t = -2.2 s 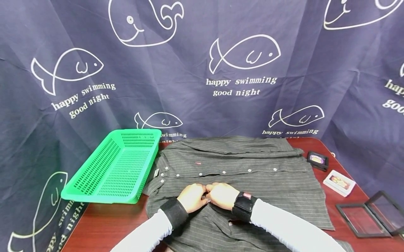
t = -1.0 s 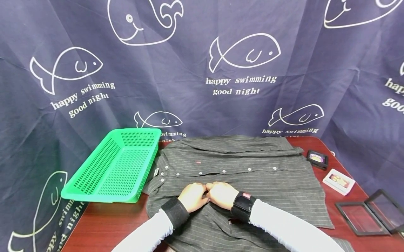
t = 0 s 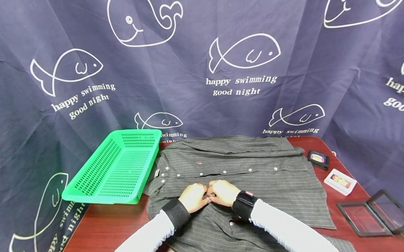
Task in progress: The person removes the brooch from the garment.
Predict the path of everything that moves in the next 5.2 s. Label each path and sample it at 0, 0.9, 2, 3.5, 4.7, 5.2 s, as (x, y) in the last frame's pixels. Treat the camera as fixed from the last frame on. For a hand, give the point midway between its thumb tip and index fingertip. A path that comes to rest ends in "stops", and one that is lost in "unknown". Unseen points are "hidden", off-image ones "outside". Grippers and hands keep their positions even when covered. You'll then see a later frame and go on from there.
right hand: (213, 200) (220, 199) (214, 199) (215, 193) (217, 190) (218, 191)

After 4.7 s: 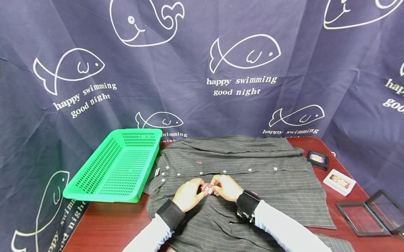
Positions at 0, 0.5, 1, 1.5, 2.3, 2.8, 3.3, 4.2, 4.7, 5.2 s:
round red and white brooch: (208, 188) (207, 189) (208, 192) (208, 193) (213, 189) (220, 174) (221, 167) (225, 167) stops
right hand: (217, 190) (218, 190) (218, 192) (218, 194) (222, 190) (229, 176) (230, 170) stops

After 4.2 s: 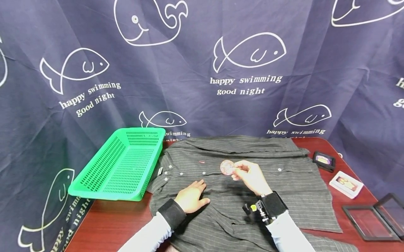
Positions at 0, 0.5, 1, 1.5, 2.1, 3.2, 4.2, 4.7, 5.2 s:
round red and white brooch: (228, 167) (229, 166) (227, 167) (225, 170) (221, 173) stops
left hand: (211, 193) (214, 182) (219, 177) stops
right hand: (237, 170) (237, 169) (235, 169) (234, 171) (231, 175) (233, 170) (229, 172) (228, 175) (227, 176)

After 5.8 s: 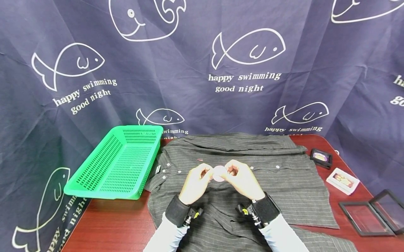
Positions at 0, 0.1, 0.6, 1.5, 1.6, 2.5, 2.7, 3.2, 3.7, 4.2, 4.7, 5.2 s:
round red and white brooch: (220, 173) (220, 173) (219, 173) (219, 174) (219, 174) (220, 173) (219, 172) (216, 171) (217, 172) (217, 173) (218, 174) (232, 169)
right hand: (226, 174) (226, 174) (227, 175) (227, 176) (227, 176) (227, 174) (229, 172) (231, 170) (227, 173) (226, 176) (229, 178) (242, 172)

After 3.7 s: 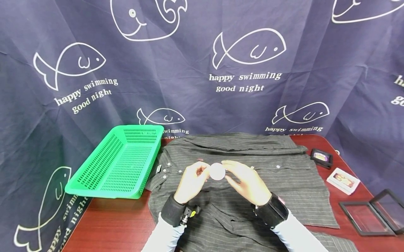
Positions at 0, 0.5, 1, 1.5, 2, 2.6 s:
round red and white brooch: (217, 172) (218, 172) (219, 174) (233, 169) (263, 165) (310, 172)
left hand: (215, 171) (216, 171) (217, 173) (216, 170) (208, 171) (197, 189)
right hand: (227, 173) (226, 175) (230, 177) (242, 172) (274, 170) (318, 177)

